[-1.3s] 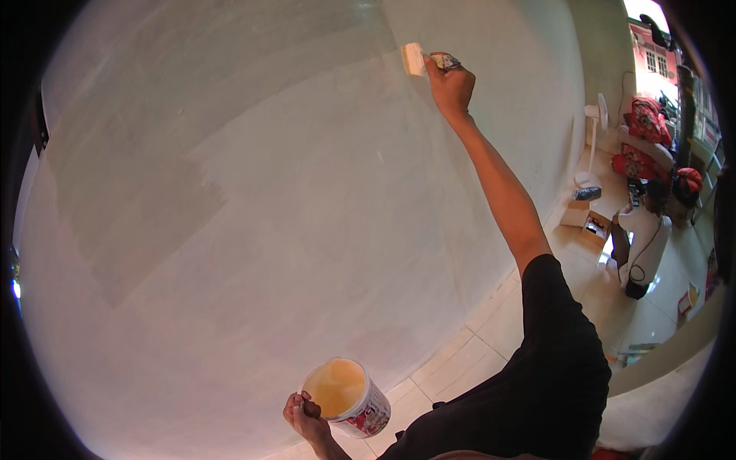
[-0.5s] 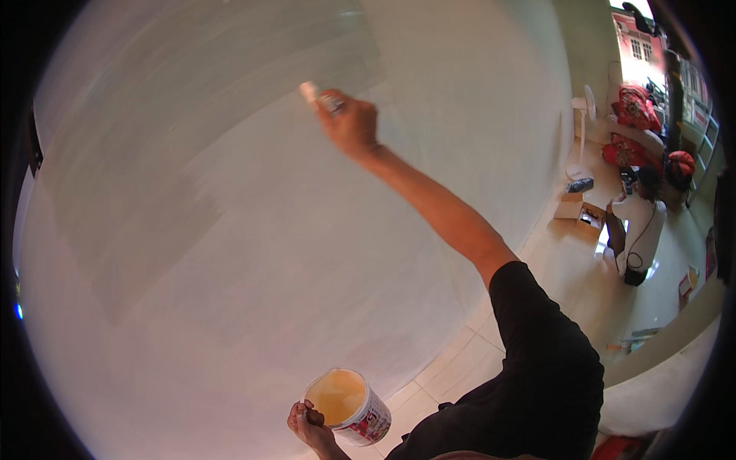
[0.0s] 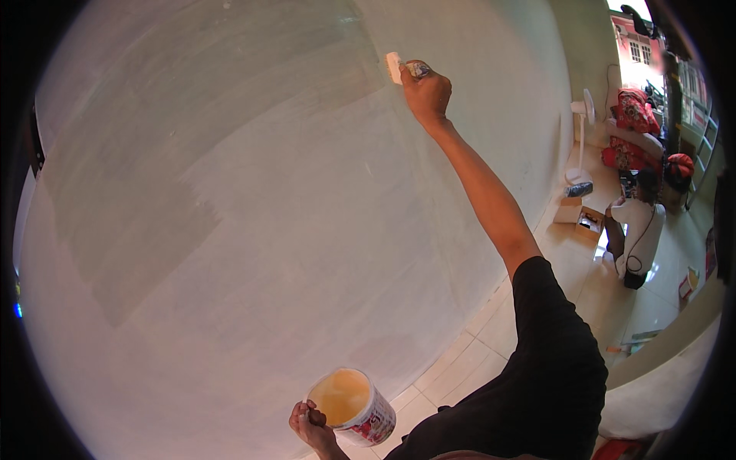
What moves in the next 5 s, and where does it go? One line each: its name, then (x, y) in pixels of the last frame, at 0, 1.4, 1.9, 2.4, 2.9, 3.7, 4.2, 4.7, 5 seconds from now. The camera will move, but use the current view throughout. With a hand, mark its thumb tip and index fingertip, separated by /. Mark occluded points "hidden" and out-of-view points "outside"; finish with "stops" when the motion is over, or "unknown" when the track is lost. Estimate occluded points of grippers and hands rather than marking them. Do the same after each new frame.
flat paintbrush with paint-stained handle: (406, 69) (202, 199) (405, 72) (382, 73) (182, 229) (357, 379) (367, 394) stops
white paint bucket with red label: (352, 407) (341, 410) (345, 409) (349, 406) (342, 408) (328, 414) (339, 410) (349, 412) (351, 413)
left hand: (300, 406)/(310, 409) (298, 413)/(306, 417) (295, 409)/(304, 411) (299, 408)/(309, 411) (298, 410)/(307, 414) (315, 414)/(328, 415) (327, 411)/(340, 412) stops
right hand: (403, 69)/(409, 69) (198, 198)/(217, 208) (401, 70)/(415, 81) (377, 69)/(387, 71) (190, 242)/(189, 234) (356, 374)/(357, 372) (365, 400)/(373, 394) stops

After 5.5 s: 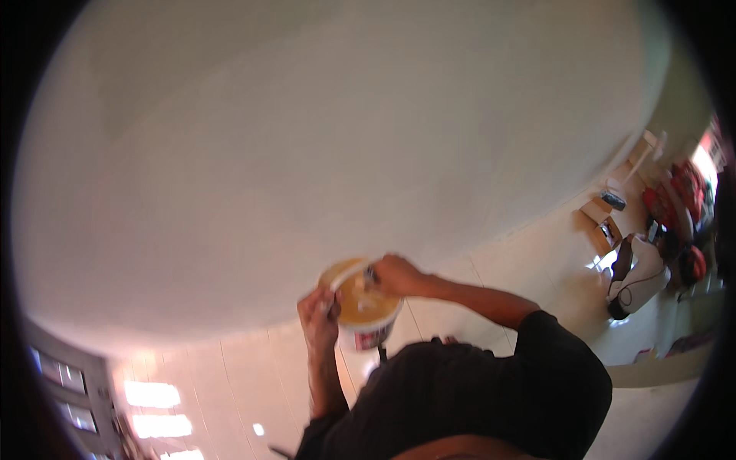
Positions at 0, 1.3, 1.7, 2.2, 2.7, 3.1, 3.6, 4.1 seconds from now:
flat paintbrush with paint-stained handle: (369, 279) (390, 276) (395, 286) (390, 273) (395, 292) (395, 270) (396, 277) (393, 293)
white paint bucket with red label: (362, 302) (368, 303) (374, 295) (375, 300) (376, 296) (378, 299) (381, 299) (384, 301)
left hand: (329, 292)/(332, 307) (346, 299)/(359, 308) (347, 293)/(362, 300) (347, 295)/(361, 302) (346, 294)/(361, 297) (346, 293)/(361, 296) (348, 296)/(363, 300) (343, 293)/(355, 299)
right hand: (364, 289)/(376, 278) (391, 285)/(394, 274) (394, 293)/(394, 284) (400, 286)/(400, 271) (394, 295)/(392, 287) (404, 279)/(401, 266) (399, 284)/(399, 274) (393, 298)/(395, 286)

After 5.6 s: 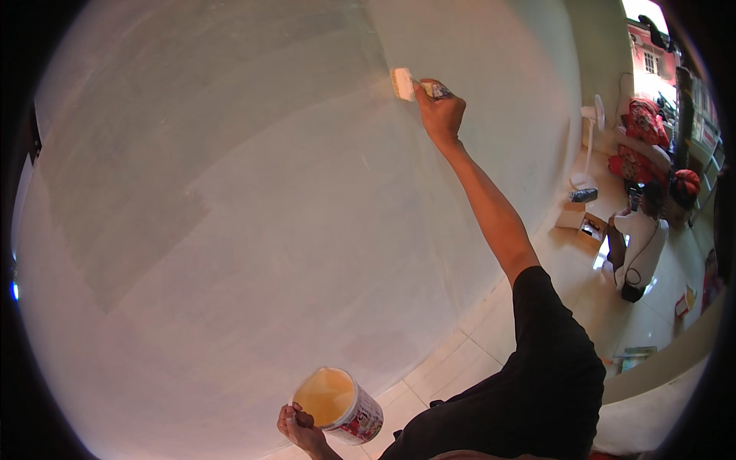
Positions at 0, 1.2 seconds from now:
flat paintbrush with paint-stained handle: (417, 87) (403, 92)
right hand: (418, 88)/(423, 85) (401, 91)/(405, 89)

